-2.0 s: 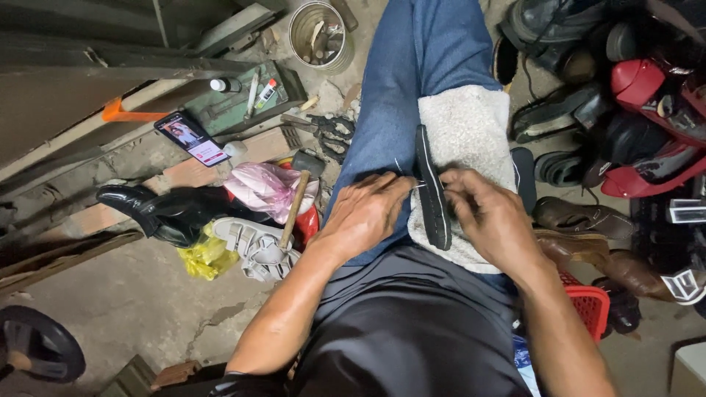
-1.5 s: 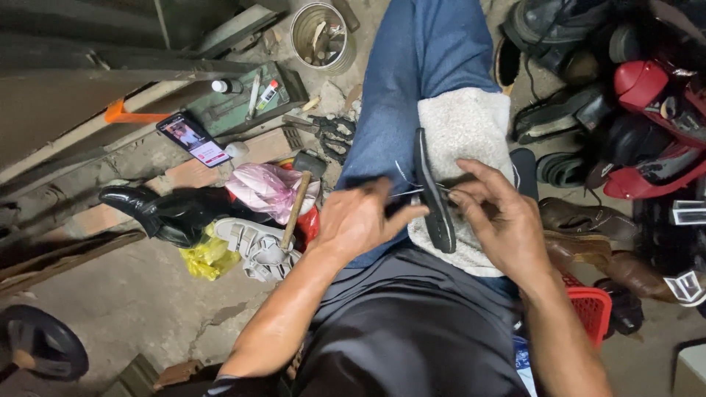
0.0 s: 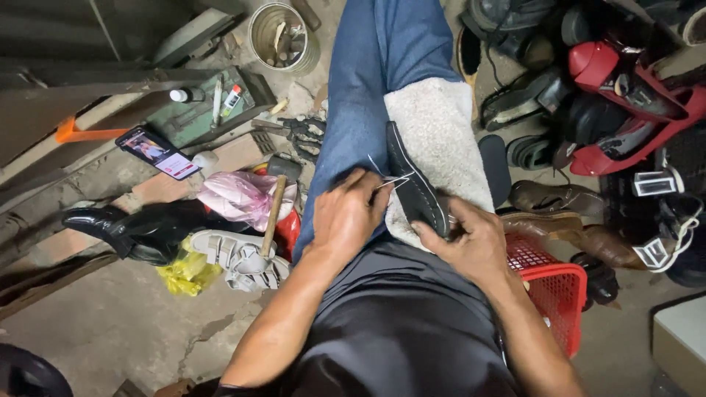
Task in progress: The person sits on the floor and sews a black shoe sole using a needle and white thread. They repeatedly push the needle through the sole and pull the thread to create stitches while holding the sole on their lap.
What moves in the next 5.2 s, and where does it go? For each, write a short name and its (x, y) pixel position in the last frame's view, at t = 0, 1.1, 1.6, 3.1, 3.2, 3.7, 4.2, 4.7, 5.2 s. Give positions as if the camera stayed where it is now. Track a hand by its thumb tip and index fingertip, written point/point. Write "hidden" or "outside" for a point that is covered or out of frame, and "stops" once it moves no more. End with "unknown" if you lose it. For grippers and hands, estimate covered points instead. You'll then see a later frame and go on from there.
stitching awl needle: (385, 184) (391, 194) (385, 186) (381, 192) (382, 190) (300, 201) (388, 191) (386, 194) (395, 196)
white thread: (392, 180) (407, 179) (398, 178) (398, 178) (399, 179) (393, 173) (408, 179) (411, 179) (418, 182)
left hand: (388, 190)/(378, 194) (404, 197)/(404, 199) (393, 191)/(383, 203) (384, 198)/(390, 193) (392, 199)/(395, 192) (321, 203)/(327, 200) (395, 196)/(393, 199) (394, 199)/(403, 187) (399, 199)/(407, 186)
right hand: (414, 227)/(433, 218) (414, 220)/(439, 215) (415, 218)/(439, 217) (411, 222)/(436, 212) (411, 222)/(433, 212) (507, 182)/(510, 186) (429, 185)/(429, 181) (436, 201)/(428, 192) (481, 194)/(472, 213)

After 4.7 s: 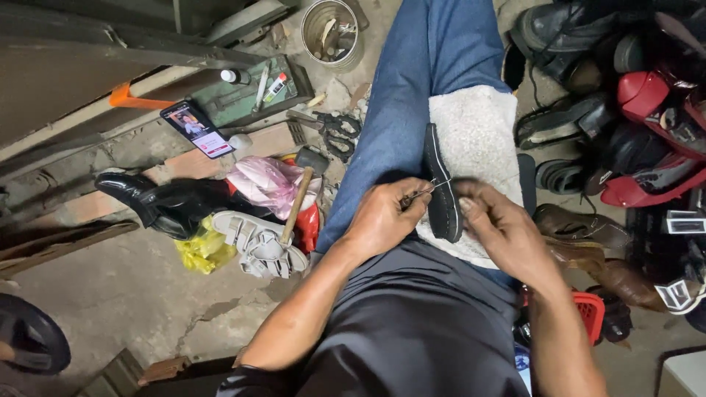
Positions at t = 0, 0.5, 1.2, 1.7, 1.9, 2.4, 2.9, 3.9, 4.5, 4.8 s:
black shoe sole: (441, 185) (447, 188) (452, 186) (467, 183) (469, 183) (469, 182) (458, 192) (434, 189) stops
stitching awl needle: (417, 194) (425, 197) (433, 198) (443, 167) (467, 187) (468, 190) (440, 192) (422, 188) (424, 190) (411, 195)
white thread: (441, 183) (449, 187) (464, 189) (453, 186) (453, 186) (453, 186) (453, 186) (455, 199) (450, 191) (454, 196)
left hand: (425, 199)/(434, 189) (429, 201)/(438, 189) (438, 199)/(446, 190) (422, 196)/(439, 177) (444, 211)/(463, 191) (445, 215)/(465, 197) (418, 209)/(443, 196) (406, 201)/(424, 190) (420, 193)/(422, 196) (427, 202)/(405, 201)
right hand: (466, 207)/(458, 198) (519, 204)/(505, 222) (456, 232)/(484, 237) (484, 215)/(481, 226) (484, 214)/(481, 227) (483, 211)/(482, 225) (456, 221)/(473, 220) (466, 218)/(463, 211) (462, 207)/(448, 183) (470, 206)/(466, 169)

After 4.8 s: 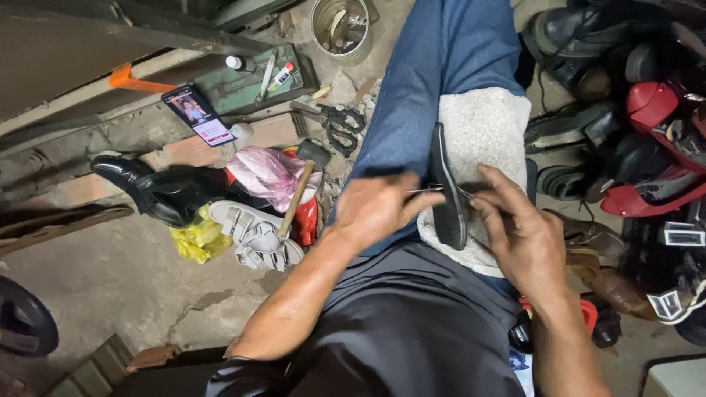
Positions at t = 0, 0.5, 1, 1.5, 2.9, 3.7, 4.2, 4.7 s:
black shoe sole: (447, 189) (438, 183) (453, 187) (455, 184) (444, 183) (446, 183) (471, 180) (475, 178)
stitching awl needle: (420, 191) (384, 189) (421, 180) (424, 189) (426, 198) (431, 208) (457, 174) (480, 192)
white thread: (463, 194) (416, 181) (448, 176) (442, 186) (470, 185) (475, 217) (518, 171) (518, 171)
left hand: (437, 199)/(413, 197) (400, 200)/(375, 205) (425, 183)/(437, 173) (432, 191)/(408, 207) (416, 200)/(432, 189) (425, 207)/(442, 194) (440, 198)/(457, 173) (456, 212)/(475, 196)
right hand: (481, 206)/(479, 168) (487, 219)/(466, 221) (430, 228)/(470, 174) (455, 211)/(471, 224) (510, 199)/(500, 202) (448, 245)/(463, 220) (480, 211)/(487, 213) (481, 211)/(492, 231)

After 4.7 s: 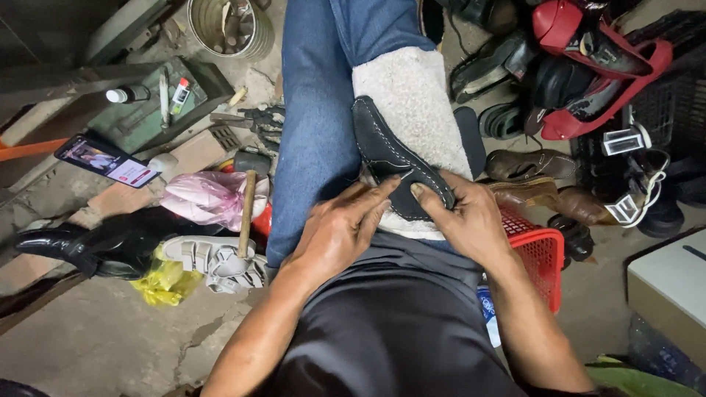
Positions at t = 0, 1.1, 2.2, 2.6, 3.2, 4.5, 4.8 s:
black shoe sole: (398, 161) (381, 178) (370, 178) (369, 171) (361, 174) (363, 171) (372, 168)
stitching awl needle: (403, 176) (374, 186) (359, 188) (357, 179) (352, 186) (347, 183) (354, 214)
white thread: (389, 164) (389, 164) (366, 189) (367, 187) (368, 187) (347, 179) (349, 184)
left hand: (386, 204)/(399, 182) (356, 206)/(374, 191) (345, 198)/(361, 191) (342, 190)/(358, 184) (354, 201)/(357, 185) (353, 187)/(351, 175) (364, 212)/(363, 220)
right hand: (412, 193)/(429, 209) (420, 190)/(427, 207) (398, 186)/(390, 176) (401, 188)/(383, 168) (407, 195)/(393, 157) (359, 235)/(380, 174) (372, 220)/(392, 185)

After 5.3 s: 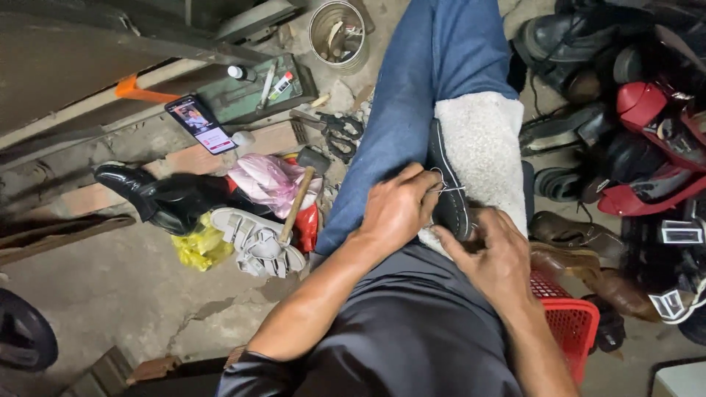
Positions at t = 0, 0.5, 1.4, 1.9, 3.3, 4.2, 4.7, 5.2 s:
black shoe sole: (450, 183) (436, 184) (443, 181) (444, 182) (473, 179) (441, 183) stops
stitching awl needle: (443, 191) (364, 200) (422, 206) (429, 207) (477, 189) (435, 193) (425, 187) (428, 186)
white thread: (441, 179) (452, 188) (464, 195) (470, 219) (454, 179) (452, 192) (451, 199) (450, 184)
left hand: (433, 193)/(437, 189) (372, 211)/(375, 203) (417, 208)/(429, 192) (425, 207)/(436, 194) (454, 211)/(471, 196) (421, 204)/(437, 188) (411, 191)/(429, 185) (423, 187)/(422, 196)
right hand: (440, 231)/(470, 232) (530, 218)/(548, 214) (519, 218)/(513, 249) (450, 241)/(472, 242) (484, 216)/(485, 223) (452, 234)/(460, 215) (459, 212)/(458, 206) (460, 195)/(454, 184)

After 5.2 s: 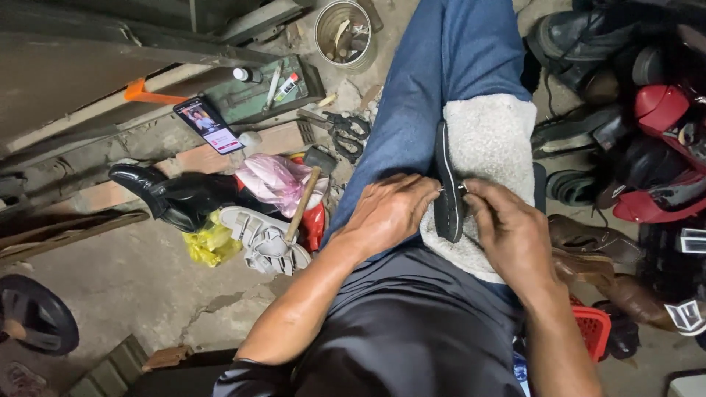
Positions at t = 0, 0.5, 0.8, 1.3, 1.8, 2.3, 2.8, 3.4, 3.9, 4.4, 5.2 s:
stitching awl needle: (438, 190) (429, 198) (374, 194) (379, 188) (416, 181) (411, 197) (404, 185) (439, 185) (432, 185) (428, 194) (407, 214)
white thread: (461, 187) (463, 199) (416, 191) (434, 172) (434, 177) (435, 188) (444, 182) (451, 182) (443, 180) (451, 184) (436, 191)
left hand: (432, 191)/(432, 200) (437, 208)/(428, 199) (394, 210)/(355, 208) (392, 195)/(381, 208) (415, 186)/(430, 171) (433, 205)/(438, 205) (419, 187)/(424, 172) (447, 189)/(453, 192) (433, 187)/(428, 190) (441, 200)/(442, 190) (424, 223)/(431, 224)
right hand: (471, 199)/(465, 187) (483, 219)/(476, 179) (474, 223)/(487, 179) (510, 255)/(495, 263) (415, 226)/(460, 179) (438, 218)/(461, 186) (461, 214)/(474, 207) (460, 211)/(474, 218) (460, 208)/(474, 214) (449, 228)/(473, 219) (497, 222)/(484, 245)

